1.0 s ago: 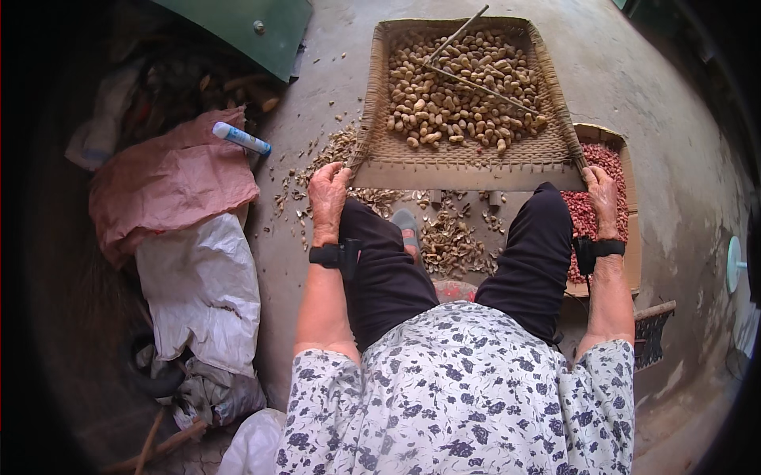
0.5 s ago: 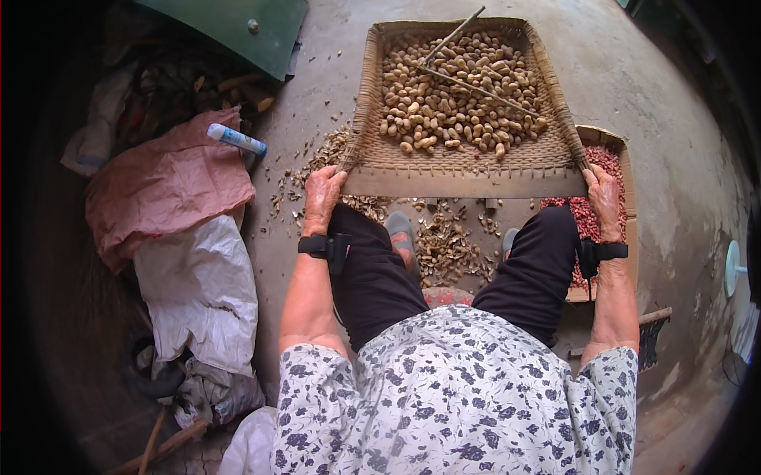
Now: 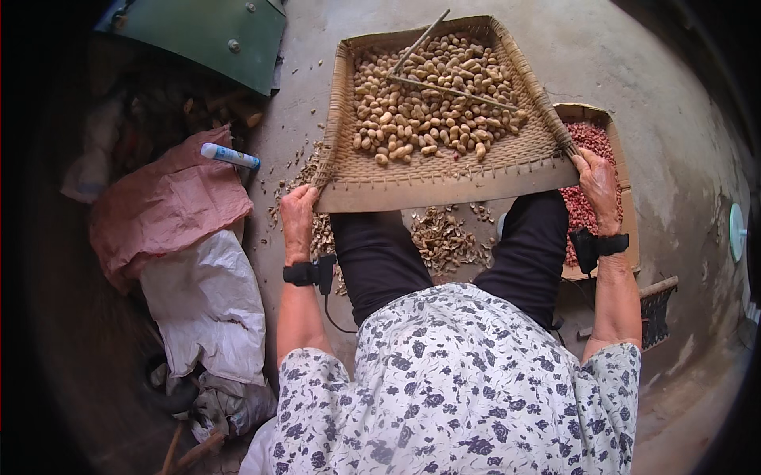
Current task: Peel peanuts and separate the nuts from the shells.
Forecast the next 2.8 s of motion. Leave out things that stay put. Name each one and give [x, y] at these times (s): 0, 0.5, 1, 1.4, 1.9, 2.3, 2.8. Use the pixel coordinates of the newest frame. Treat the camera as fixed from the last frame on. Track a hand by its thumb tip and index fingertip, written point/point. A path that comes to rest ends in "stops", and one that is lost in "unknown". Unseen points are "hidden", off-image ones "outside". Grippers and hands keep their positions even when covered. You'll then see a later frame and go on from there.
woven tray of peanuts: [438, 115] [427, 111] [423, 109] [421, 99] stops
folded bamboo stick nutcracker: [416, 74] [416, 74] [416, 74] [410, 72] [378, 85] [360, 109] [385, 137]
left hand: [313, 189]/[315, 192] [316, 197]/[317, 199] [321, 204]/[322, 200] [330, 188]/[318, 171] [392, 103]/[353, 84] [325, 100]/[335, 93] [345, 103]/[351, 110]
right hand: [577, 153]/[576, 153] [578, 153]/[585, 159] [549, 134]/[554, 128] [493, 112]/[487, 105] [488, 130]/[479, 116] [463, 165]/[448, 140] [468, 178]/[443, 133]

